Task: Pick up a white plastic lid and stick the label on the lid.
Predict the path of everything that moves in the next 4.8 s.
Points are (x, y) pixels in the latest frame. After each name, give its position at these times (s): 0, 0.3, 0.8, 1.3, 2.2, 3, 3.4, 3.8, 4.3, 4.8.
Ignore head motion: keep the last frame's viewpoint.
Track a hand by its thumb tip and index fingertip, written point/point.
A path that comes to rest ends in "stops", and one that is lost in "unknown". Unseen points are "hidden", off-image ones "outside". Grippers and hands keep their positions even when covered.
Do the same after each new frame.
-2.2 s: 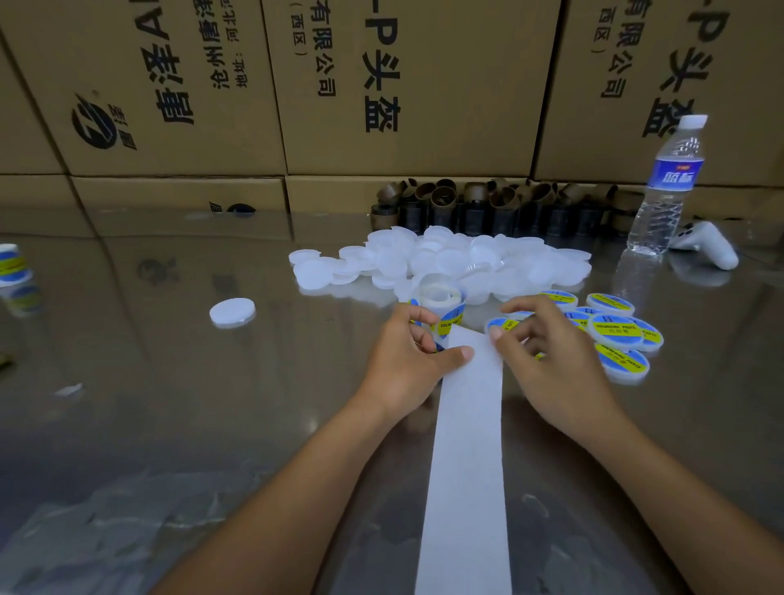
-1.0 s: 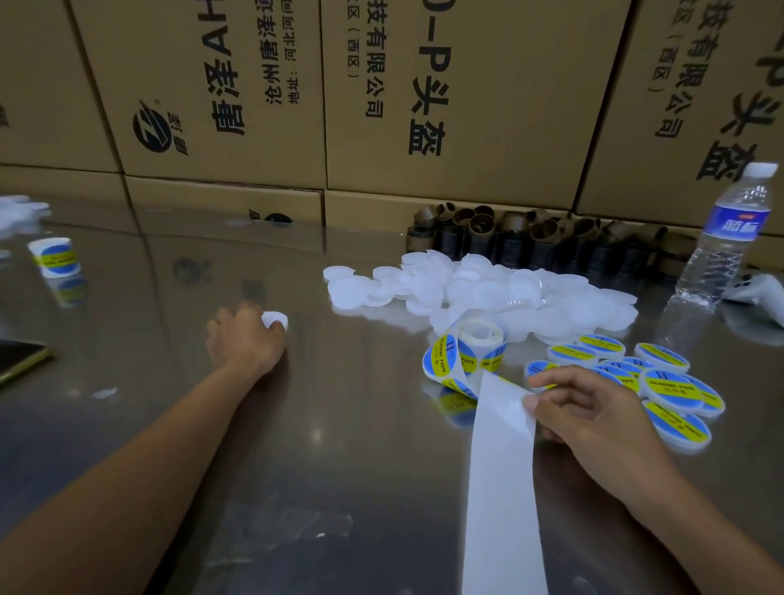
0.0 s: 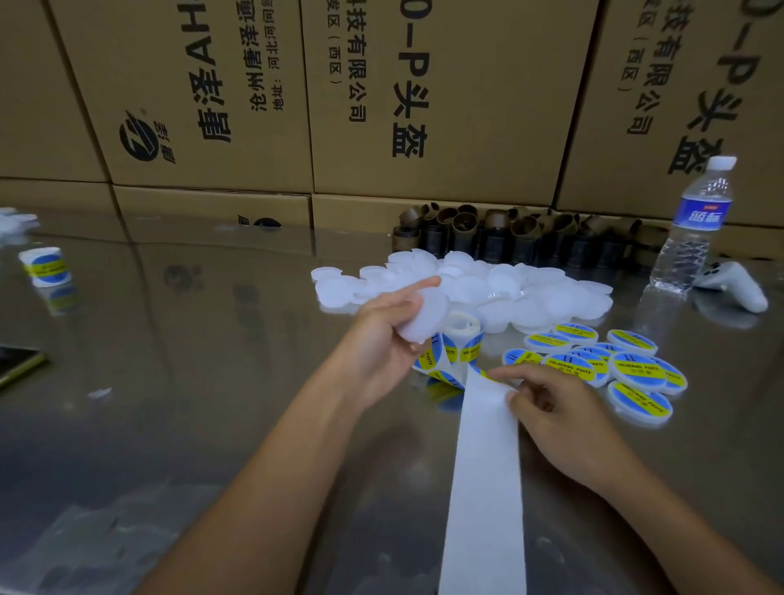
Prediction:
roll of blue and yellow labels with white backing strip: (486, 400) (486, 417) (515, 414) (529, 407) (471, 387) (466, 395) (464, 398) (468, 399) (471, 403) (475, 403)
white plastic lid: (421, 314) (430, 338) (421, 342) (438, 387) (433, 378) (429, 383) (427, 385) (437, 385) stops
left hand: (418, 304)/(441, 286) (423, 320)/(442, 307) (416, 315)/(429, 299) (470, 349)/(475, 350) (458, 327)/(457, 348) unknown
right hand: (507, 394)/(481, 376) (468, 381)/(495, 384) (494, 370)/(501, 362) (506, 367)/(489, 374) (461, 500)/(441, 471) unknown

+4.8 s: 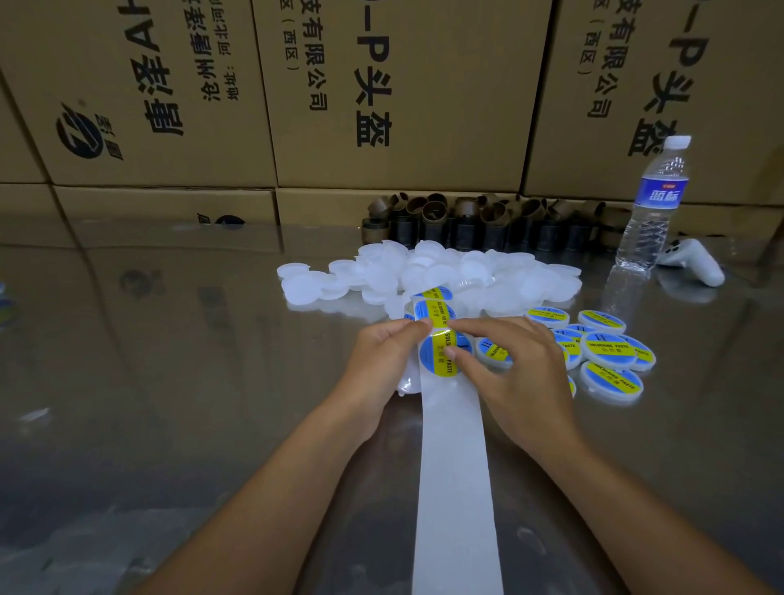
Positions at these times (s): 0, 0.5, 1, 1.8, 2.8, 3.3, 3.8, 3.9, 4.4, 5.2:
roll of blue and yellow labels with white backing strip: (448, 395) (449, 400) (439, 404) (432, 398) (436, 425) stops
white plastic lid: (410, 380) (410, 383) (404, 381) (391, 353) (433, 374) (436, 375) (437, 377) (437, 377) (444, 374) (446, 370)
left hand: (429, 323)/(450, 334) (427, 328)/(446, 341) (425, 324)/(440, 333) (406, 313)/(396, 314) (403, 295)/(456, 330) (404, 292)/(457, 332) (407, 291)/(459, 332) (408, 290)/(462, 333) (426, 309)/(464, 328) (445, 381)/(473, 344)
right hand: (446, 348)/(448, 322) (446, 349)/(443, 330) (439, 359)/(438, 354) (478, 322)/(451, 292) (435, 348)/(418, 339) (429, 364)/(411, 355) (429, 367)/(412, 355) (429, 366)/(412, 354) (440, 362)/(418, 348) (446, 347)/(423, 328)

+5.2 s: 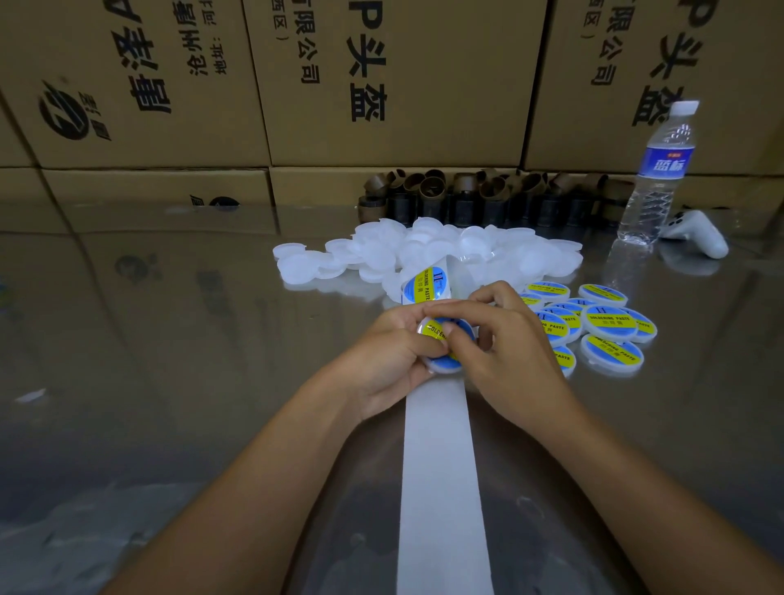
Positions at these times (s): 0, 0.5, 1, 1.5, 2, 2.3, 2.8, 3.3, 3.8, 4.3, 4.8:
roll of blue and yellow labels with white backing strip: (435, 395) (435, 395) (435, 395) (435, 395) (435, 395) (435, 395) (410, 379) (408, 378) stops
white plastic lid: (445, 343) (442, 339) (444, 319) (452, 303) (447, 305) (449, 297) (561, 281) (600, 298) (564, 313) stops
left hand: (444, 355)/(472, 318) (443, 300)/(467, 300) (445, 299)/(463, 300) (454, 306)/(461, 299) (466, 323)/(460, 296) (439, 296)/(445, 289) (419, 303)/(401, 287) (417, 305)/(392, 292) (344, 290)/(358, 277) (394, 268)/(374, 267) (354, 264)/(363, 264)
right hand: (444, 321)/(420, 302) (455, 296)/(471, 278) (455, 293)/(456, 311) (456, 293)/(465, 292) (465, 289)/(462, 289) (464, 294)/(461, 276) (565, 288)/(570, 268) (571, 300)/(589, 289) (504, 310)/(492, 285) (470, 319)/(455, 306) (474, 316)/(458, 305)

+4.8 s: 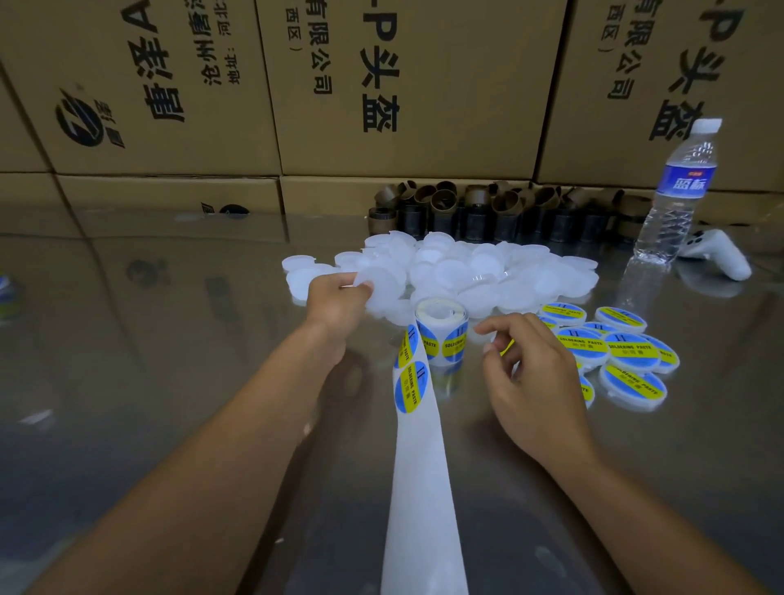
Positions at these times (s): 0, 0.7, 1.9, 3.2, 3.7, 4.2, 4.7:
roll of blue and yellow labels with white backing strip: (415, 395) (415, 395) (466, 394) (453, 409) (439, 421) (459, 448) (459, 448)
white plastic lid: (376, 287) (442, 334) (373, 331) (406, 373) (400, 380) (376, 343) (424, 351)
left hand: (364, 283)/(373, 283) (426, 325)/(444, 320) (380, 299)/(391, 292) (430, 324)/(449, 337) (429, 330)/(441, 342) (397, 312)/(400, 314) (413, 317)/(442, 323)
right hand: (488, 344)/(472, 333) (460, 333)/(457, 315) (467, 343)/(482, 299) (450, 353)/(453, 323) (441, 346)/(452, 369) (503, 305)/(502, 306) (506, 307)/(516, 276)

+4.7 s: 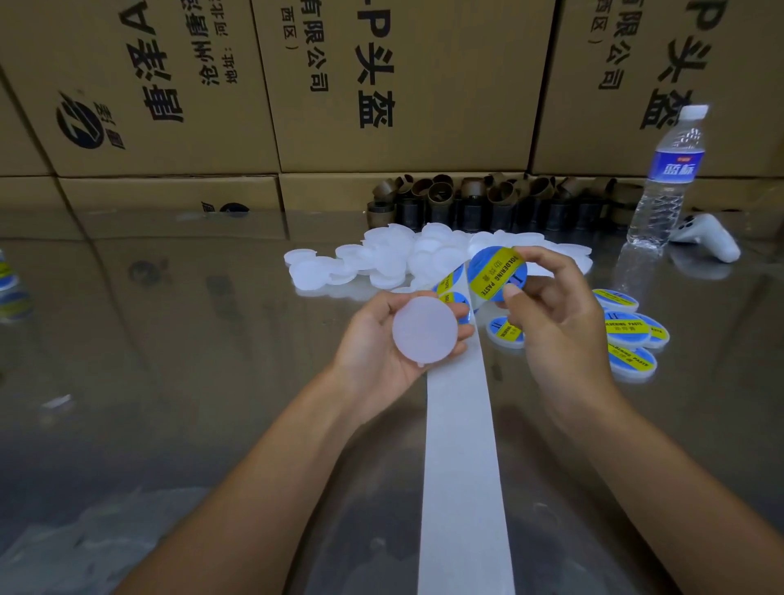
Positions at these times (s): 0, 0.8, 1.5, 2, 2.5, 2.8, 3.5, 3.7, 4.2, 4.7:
white plastic lid: (425, 329) (443, 346) (446, 348) (447, 349) (453, 347) (455, 342) (444, 328) (443, 327) (463, 313) (452, 302)
left hand: (414, 297)/(442, 301) (433, 296)/(480, 316) (422, 283)/(487, 318) (424, 284)/(489, 321) (431, 282)/(496, 308) (442, 279)/(500, 306) (448, 293)/(476, 292) (449, 290)/(476, 282) (463, 314)/(468, 301) (464, 324)/(459, 295)
right hand: (502, 284)/(510, 252) (446, 326)/(424, 312) (444, 330)/(421, 320) (444, 334)/(418, 317) (450, 328)/(424, 308) (448, 326)/(440, 269) (466, 293)/(479, 286) (454, 308)/(456, 314) (466, 296)/(464, 309) (460, 301)/(470, 290)

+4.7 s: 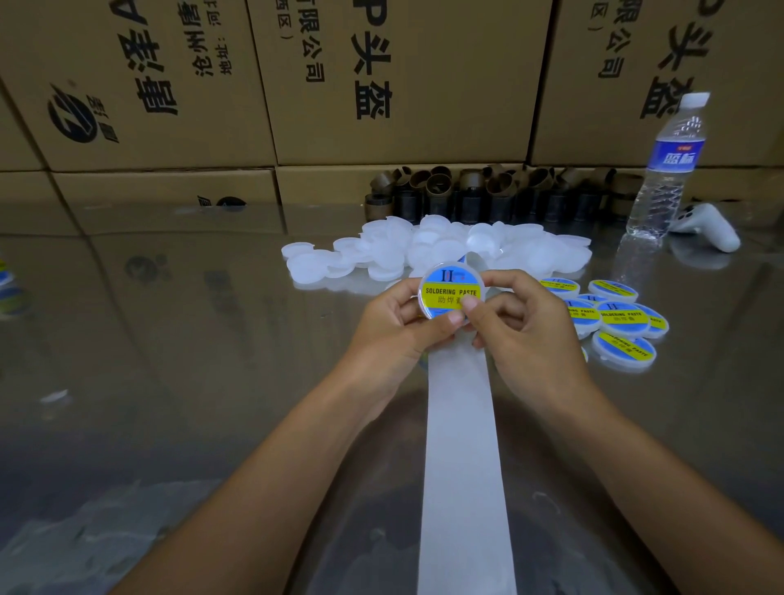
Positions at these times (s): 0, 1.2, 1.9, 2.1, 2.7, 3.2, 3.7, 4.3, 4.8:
white plastic lid: hidden (397, 292) (395, 266) (438, 270) (440, 316) (431, 307) (420, 318) (411, 334) (413, 349)
left hand: (462, 314)/(457, 285) (389, 305)/(396, 289) (380, 260)/(397, 267) (409, 264)/(438, 263) (454, 277)/(475, 285) (408, 287)/(427, 273) (427, 280)/(441, 277) (411, 299)/(430, 300) (433, 294)/(461, 311)
right hand: (459, 292)/(468, 280) (559, 290)/(569, 263) (533, 295)/(528, 274) (489, 282)/(485, 272) (458, 302)/(449, 307) (452, 329)/(468, 274) (465, 313)/(454, 304) (470, 324)/(464, 277) (454, 322)/(451, 290)

